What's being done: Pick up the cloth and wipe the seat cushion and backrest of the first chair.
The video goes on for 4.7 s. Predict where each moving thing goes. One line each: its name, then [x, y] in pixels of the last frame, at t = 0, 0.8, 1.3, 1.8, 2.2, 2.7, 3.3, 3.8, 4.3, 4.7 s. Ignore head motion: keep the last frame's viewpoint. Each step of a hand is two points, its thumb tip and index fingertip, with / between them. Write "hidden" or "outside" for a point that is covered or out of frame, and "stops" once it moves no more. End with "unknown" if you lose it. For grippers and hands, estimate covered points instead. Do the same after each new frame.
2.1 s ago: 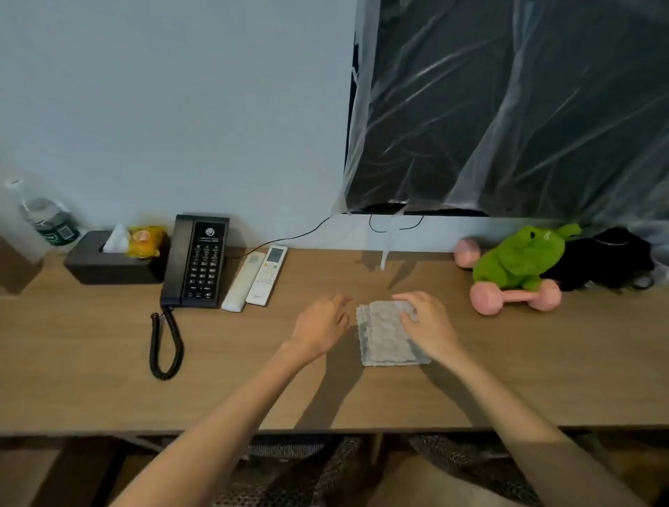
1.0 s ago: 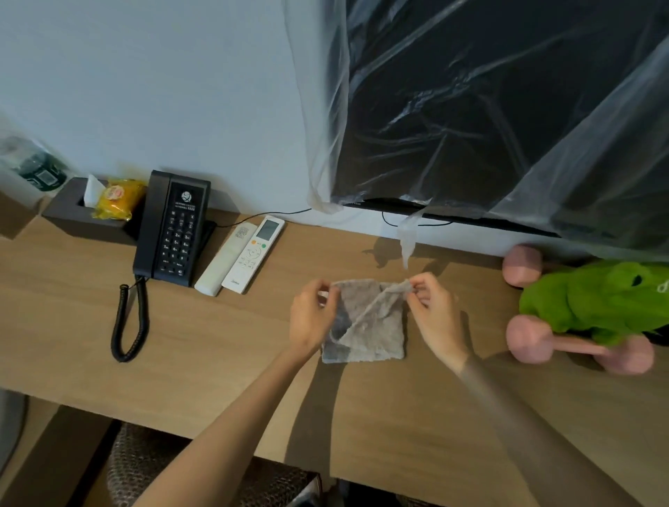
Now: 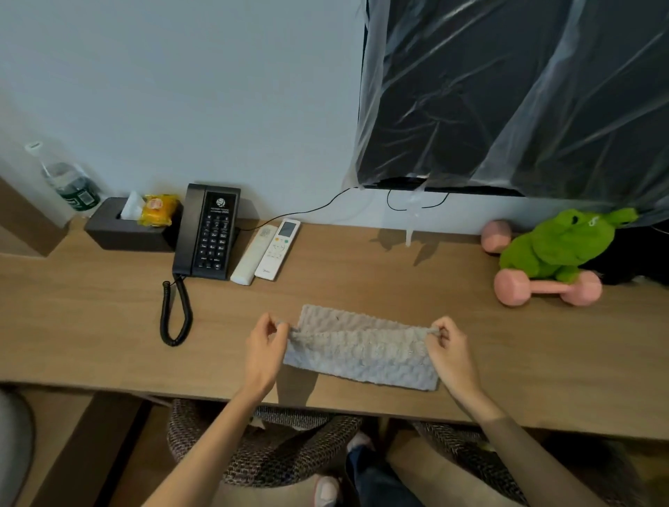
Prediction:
light grey cloth: [362, 349] [363, 347] [342, 334] [348, 459] outside [280, 471] [267, 466] [277, 461] outside outside
brown woven chair with wooden arms: [267, 439] [267, 439] [267, 439] [267, 439] [267, 439] [267, 439] [252, 432] [260, 423] [267, 437] [246, 500]
left hand: [285, 325]/[284, 336] [310, 340]/[300, 335] [340, 344]/[331, 315] [325, 443]/[353, 437] outside [179, 493]/[195, 462] [212, 478]/[226, 431] [213, 469]/[231, 429] outside/[227, 479] outside
right hand: [429, 337]/[432, 342] [402, 339]/[407, 345] [349, 317]/[346, 314] [355, 439]/[355, 417] outside [290, 461]/[293, 442] [231, 491]/[244, 440] [244, 489]/[252, 438] outside/[257, 499] outside

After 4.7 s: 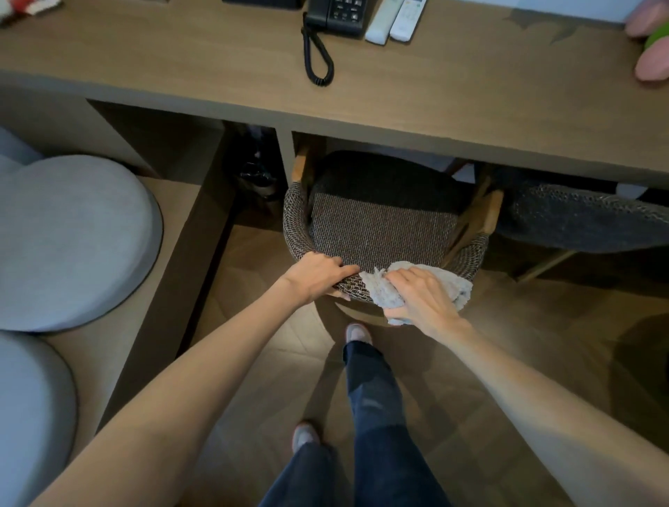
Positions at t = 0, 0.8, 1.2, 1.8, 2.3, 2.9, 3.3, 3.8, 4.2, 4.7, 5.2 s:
light grey cloth: [414, 290] [342, 470] [368, 465] [574, 372] [472, 272] [409, 329] [405, 338] [364, 367] [347, 371] [328, 388] [302, 388]
brown woven chair with wooden arms: [382, 225] [351, 305] [276, 370] stops
left hand: [348, 290]/[361, 256] [263, 457]/[284, 410] [309, 473]/[306, 427] [468, 437]/[442, 397] [400, 348]/[373, 327] [417, 421]/[400, 506] [409, 411]/[402, 475] outside [376, 419]/[363, 481] [347, 504]/outside [318, 412]/[300, 424]
right hand: [384, 315]/[387, 276] [306, 501]/[313, 433] [357, 480]/[353, 445] [555, 373]/[551, 346] [460, 278]/[448, 256] [408, 342]/[385, 338] [402, 350]/[380, 350] [353, 379]/[340, 379] [335, 386]/[322, 384] [320, 401]/[308, 402] [316, 399]/[285, 402]

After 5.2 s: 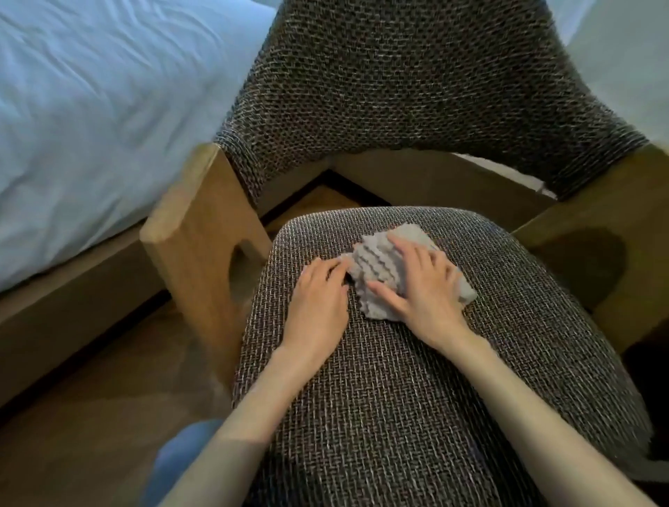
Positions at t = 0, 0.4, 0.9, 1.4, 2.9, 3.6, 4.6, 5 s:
light grey cloth: [397, 270] [403, 278] [405, 241] [399, 249] [338, 217] [423, 209] [448, 207] [381, 207]
left hand: [346, 281]/[346, 249] [357, 285]/[359, 255] [341, 240]/[343, 217] [341, 227]/[342, 209] [300, 236]/[300, 208] [310, 231]/[312, 212] [316, 226]/[312, 213] [321, 227]/[317, 214]
right hand: [369, 282]/[389, 239] [379, 321]/[384, 261] [386, 267]/[388, 242] [387, 236]/[402, 232] [323, 228]/[325, 209] [389, 224]/[397, 203] [430, 204]/[435, 210] [370, 219]/[373, 213]

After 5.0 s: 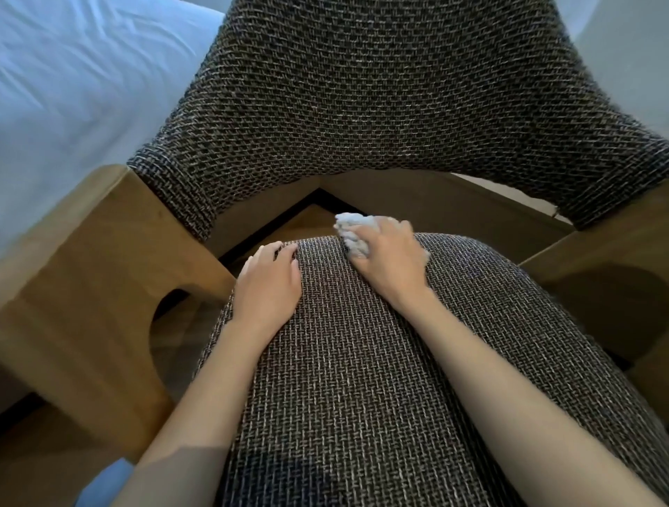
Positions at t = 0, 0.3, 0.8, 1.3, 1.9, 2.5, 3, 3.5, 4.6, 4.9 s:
light grey cloth: [366, 234] [467, 237] [442, 243] [426, 265] [501, 286] [484, 254] [600, 385] [587, 391] [559, 376] [600, 479]
left hand: [293, 259]/[291, 243] [299, 262]/[295, 245] [314, 270]/[310, 248] [330, 274]/[326, 250] [401, 292]/[391, 260] [401, 291]/[396, 263] [400, 294]/[393, 268] [399, 294]/[393, 268] [397, 293]/[393, 268] [397, 298]/[391, 274]
right hand: [352, 249]/[357, 240] [447, 247]/[453, 233] [428, 259]/[424, 239] [413, 288]/[404, 261] [491, 320]/[481, 280] [472, 280]/[472, 251] [584, 428]/[578, 381] [557, 422]/[551, 383] [547, 417]/[536, 381] outside/[570, 479]

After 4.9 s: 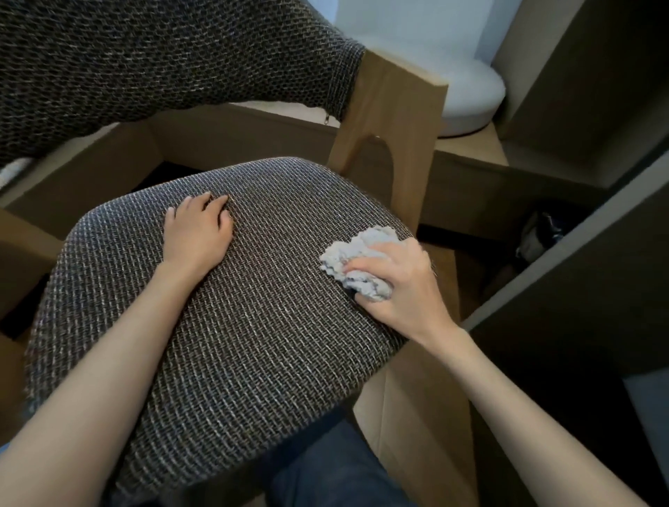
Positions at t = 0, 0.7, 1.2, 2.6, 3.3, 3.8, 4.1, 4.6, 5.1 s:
light grey cloth: [362, 261] [374, 273] [296, 232] [324, 314] [218, 201] [199, 193] [195, 200] [146, 206] [79, 218]
left hand: [225, 209]/[221, 195] [225, 212]/[222, 198] [225, 211]/[222, 197] [239, 252]/[228, 228] [189, 262]/[183, 237] [178, 256]/[171, 232] [158, 259]/[144, 235] [144, 259]/[127, 237] [139, 258]/[128, 237]
right hand: [355, 287]/[348, 270] [358, 291]/[356, 272] [282, 249]/[275, 228] [321, 343]/[313, 327] [207, 217]/[200, 194] [193, 211]/[185, 191] [197, 218]/[184, 192] [151, 223]/[131, 201] [90, 235]/[70, 219]

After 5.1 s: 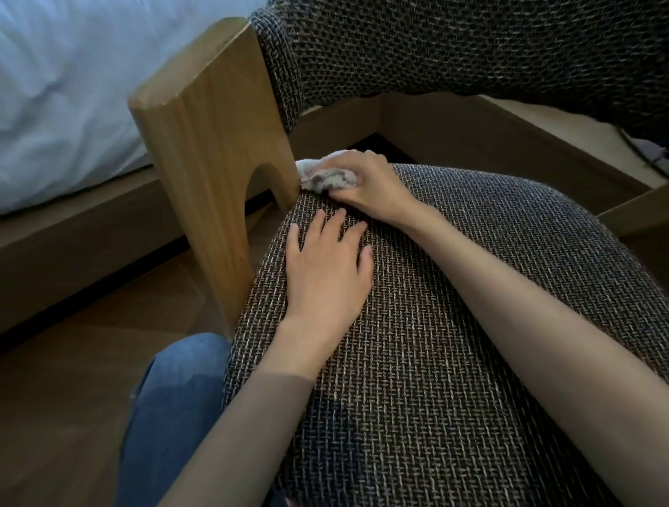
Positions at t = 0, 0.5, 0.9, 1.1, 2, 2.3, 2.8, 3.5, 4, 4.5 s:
light grey cloth: [328, 174] [417, 169] [326, 204] [440, 190] [306, 246] [299, 258] [287, 308] [348, 244] [356, 218] [475, 223]
left hand: [366, 239]/[362, 212] [365, 248]/[361, 217] [329, 283]/[334, 252] [329, 284]/[334, 256] [259, 326]/[246, 318] [242, 307]/[196, 272] [222, 294]/[212, 269] [265, 317]/[241, 289] [307, 319]/[299, 287] [295, 318]/[296, 288]
right hand: [329, 193]/[321, 171] [402, 174]/[404, 161] [319, 231]/[308, 201] [427, 209]/[427, 181] [294, 277]/[285, 253] [292, 281]/[281, 253] [271, 335]/[261, 320] [346, 265]/[335, 234] [339, 228]/[336, 204] [448, 231]/[453, 211]

